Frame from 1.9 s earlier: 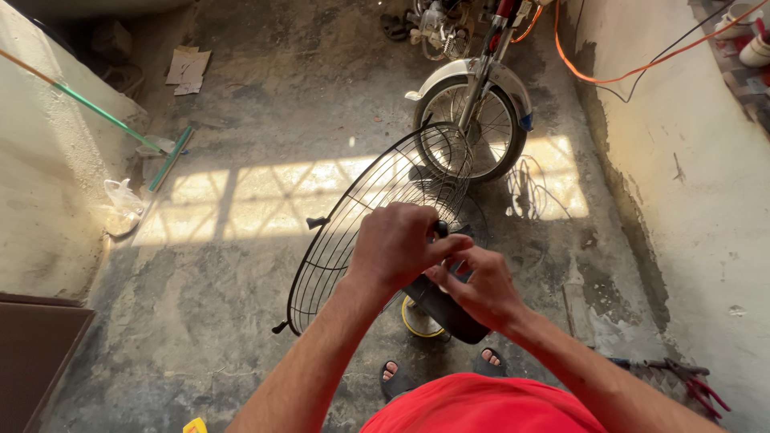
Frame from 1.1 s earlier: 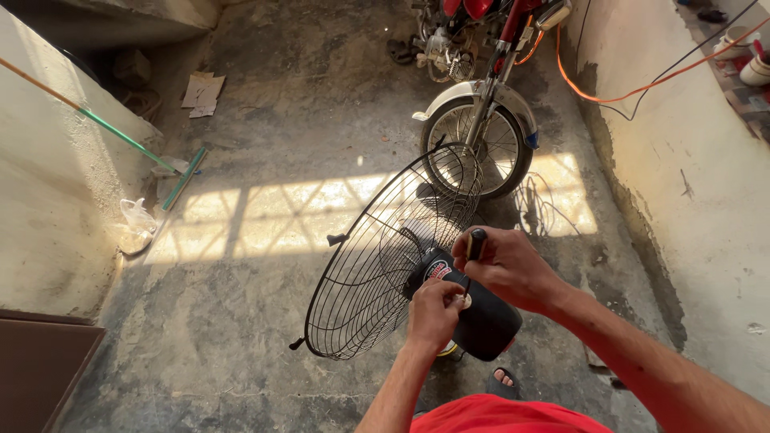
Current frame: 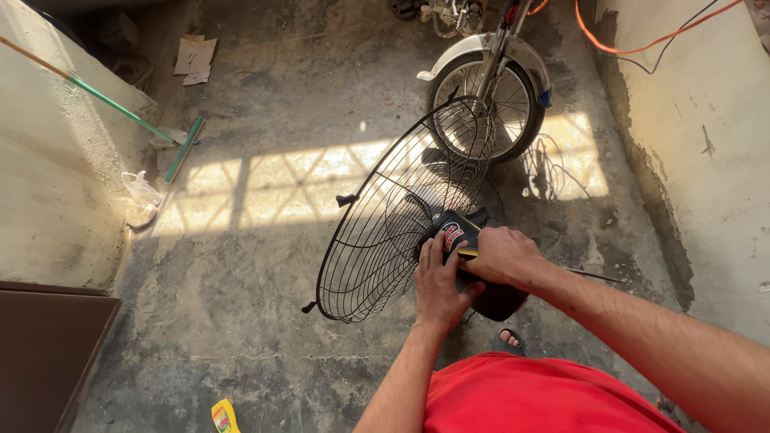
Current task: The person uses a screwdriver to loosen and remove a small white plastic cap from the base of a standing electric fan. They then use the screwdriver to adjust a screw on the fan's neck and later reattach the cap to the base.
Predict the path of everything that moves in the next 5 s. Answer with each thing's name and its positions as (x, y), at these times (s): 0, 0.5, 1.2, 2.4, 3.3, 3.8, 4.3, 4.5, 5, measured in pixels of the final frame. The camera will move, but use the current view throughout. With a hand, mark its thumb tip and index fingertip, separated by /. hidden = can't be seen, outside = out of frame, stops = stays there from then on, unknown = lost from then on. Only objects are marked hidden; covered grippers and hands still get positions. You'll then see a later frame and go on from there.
black and yellow screwdriver: (493, 257) (506, 259) (509, 258) stops
left hand: (478, 291)/(462, 248) (484, 293)/(448, 239) (476, 279)/(484, 255) (480, 281)/(464, 240) (490, 288)/(479, 245) (490, 277)/(485, 251) (499, 285)/(466, 261) (490, 275)/(482, 251) (489, 270)/(479, 253)
right hand: (462, 259)/(489, 255) (469, 272)/(499, 263) (498, 289)/(512, 249) (498, 285)/(504, 254) stops

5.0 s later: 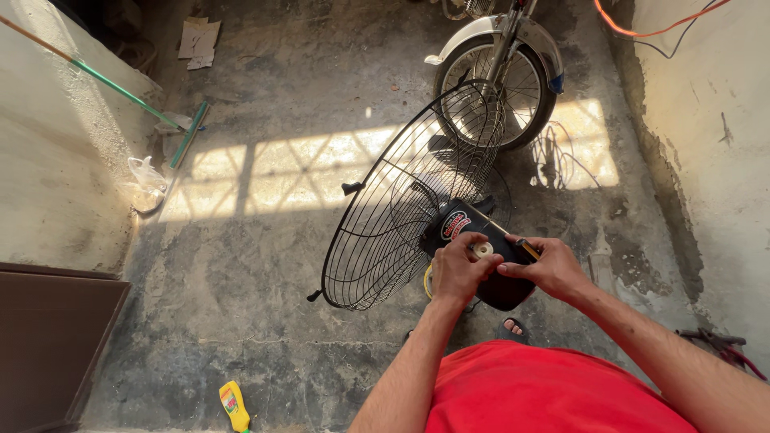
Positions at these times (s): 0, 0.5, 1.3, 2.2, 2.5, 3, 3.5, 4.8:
black and yellow screwdriver: (517, 241) (514, 242) (511, 237) (426, 232) (452, 237) (455, 236) (453, 237) (450, 239)
left hand: (496, 258)/(485, 241) (497, 272)/(479, 237) (485, 251)/(480, 241) (442, 226)/(447, 253) (466, 238)/(458, 247) (469, 246)/(457, 248) (474, 246)/(460, 257) (472, 249)/(460, 257)
right hand: (503, 269)/(507, 241) (500, 268)/(509, 236) (496, 265)/(507, 235) (468, 263)/(479, 244) (475, 250)/(485, 256) (475, 261)/(488, 257) (485, 261)/(487, 258) (484, 266)/(480, 249)

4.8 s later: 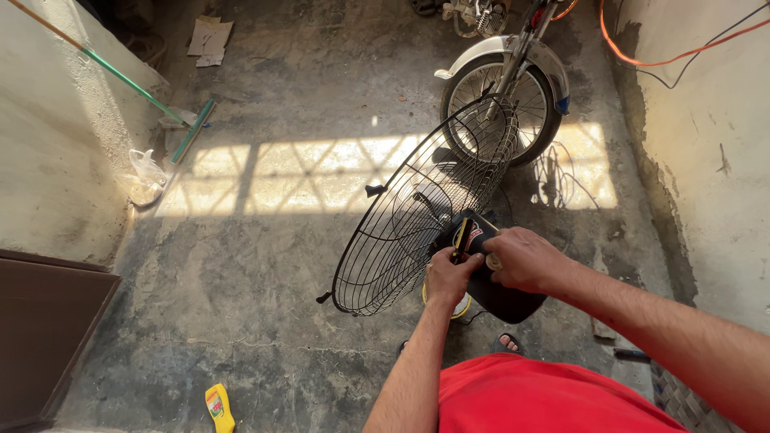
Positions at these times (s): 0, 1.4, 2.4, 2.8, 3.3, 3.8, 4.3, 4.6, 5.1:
black and yellow screwdriver: (460, 247) (464, 235) (507, 219) (513, 250) (486, 248) (466, 246) (485, 249) (498, 247) (496, 249)
small white plastic cap: (493, 262) (499, 252) (506, 262) (506, 260) (505, 258) (504, 253) (506, 244) stops
left hand: (482, 257)/(468, 265) (483, 243)/(483, 248) (503, 226)/(501, 224) (511, 257)/(503, 247) (488, 258)/(481, 262) (479, 253)/(477, 263) (499, 264)/(497, 260) (505, 260)/(499, 256) (503, 258)/(495, 252)
right hand: (495, 274)/(491, 257) (502, 262)/(497, 246) (500, 270)/(507, 259) (503, 264)/(508, 256) (498, 265)/(505, 252) (499, 263)/(504, 246) (499, 250)/(500, 251) (505, 254)/(502, 253) (507, 252)/(503, 254)

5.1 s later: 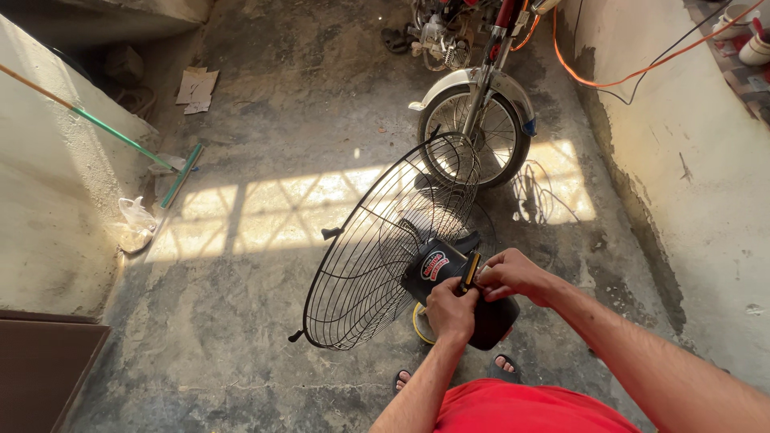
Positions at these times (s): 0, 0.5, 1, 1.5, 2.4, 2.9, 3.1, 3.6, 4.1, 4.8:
black and yellow screwdriver: (467, 279) (455, 272) (452, 249) (415, 256) (298, 273) (124, 263) (113, 230) (137, 135) (198, 71) (278, 35)
small white plastic cap: (476, 272) (470, 272) (465, 255) (441, 267) (346, 264) (198, 251) (173, 231) (167, 145) (221, 76) (285, 34)
left hand: (474, 287)/(466, 281) (469, 274)/(470, 281) (464, 258)/(467, 261) (436, 269)/(427, 268) (318, 271)/(331, 268) (135, 257)/(167, 252) (125, 229)/(154, 227) (147, 134)/(168, 136) (196, 75)/(215, 80) (276, 34)/(275, 53)
right hand: (480, 280)/(477, 282) (478, 263)/(471, 270) (477, 244)/(463, 248) (462, 255)/(443, 258) (378, 266)/(361, 247) (237, 259)/(230, 249) (200, 245)/(198, 233) (174, 146)/(181, 143) (220, 72)/(229, 72) (262, 37)/(307, 33)

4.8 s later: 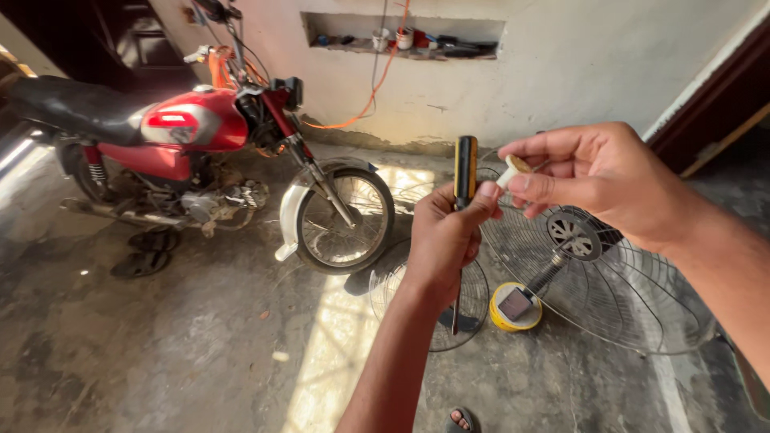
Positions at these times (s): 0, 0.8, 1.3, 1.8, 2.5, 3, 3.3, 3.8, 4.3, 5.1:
black and yellow screwdriver: (463, 198) (549, 136) (539, 199) (536, 215) (539, 224) (548, 235) (550, 242) (540, 239) (534, 240) (561, 286)
small white plastic cap: (514, 170) (589, 158) (563, 216) (565, 222) (569, 233) (569, 247) (563, 254) (557, 249) (561, 253) (592, 306)
left hand: (491, 187)/(493, 207) (575, 128)/(573, 150) (557, 202)/(555, 210) (550, 218)/(550, 224) (551, 229)/(544, 235) (560, 245)/(561, 247) (555, 252)/(555, 251) (548, 247)/(552, 248) (543, 247)/(545, 248) (566, 295)/(562, 298)
right hand: (521, 187)/(505, 156) (585, 153)/(580, 132) (560, 220)/(559, 210) (562, 230)/(566, 219) (567, 242)/(562, 234) (573, 252)/(570, 245) (565, 257)/(558, 254) (558, 258)/(554, 253) (564, 260)/(556, 258) (598, 311)/(591, 306)

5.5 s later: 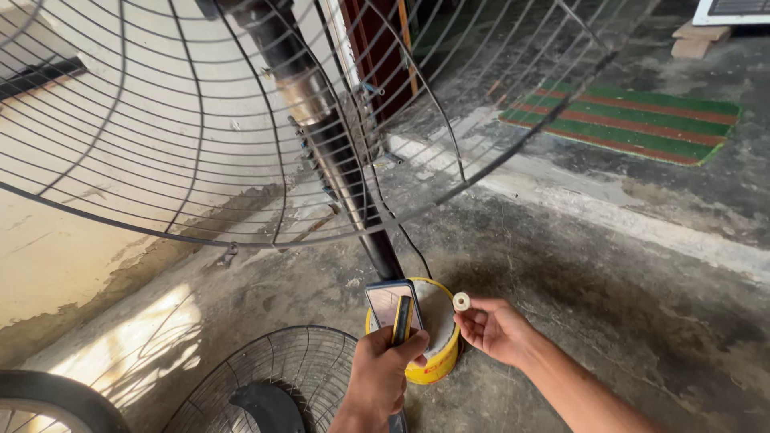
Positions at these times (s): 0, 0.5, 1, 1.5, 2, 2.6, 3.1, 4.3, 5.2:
black and yellow screwdriver: (401, 332) (436, 325) (420, 323) (375, 315) (349, 311) (321, 324) (321, 326) (306, 272) (162, 134)
small white plastic cap: (461, 302) (453, 303) (446, 305) (439, 306) (432, 307) stops
left hand: (422, 336)/(421, 344) (455, 325)/(455, 338) (438, 315)/(444, 326) (390, 310)/(398, 318) (364, 304)/(373, 315) (334, 320)/(344, 328) (334, 323)/(345, 328) (325, 286)/(338, 287) (205, 217)/(241, 211)
right hand: (469, 300)/(460, 303) (447, 311)/(445, 312) (442, 317)/(448, 313) (445, 324)/(437, 292) (402, 318)/(433, 281) (397, 323)/(424, 284) (417, 333)/(435, 287) (291, 260)/(307, 275) (122, 171)/(167, 196)

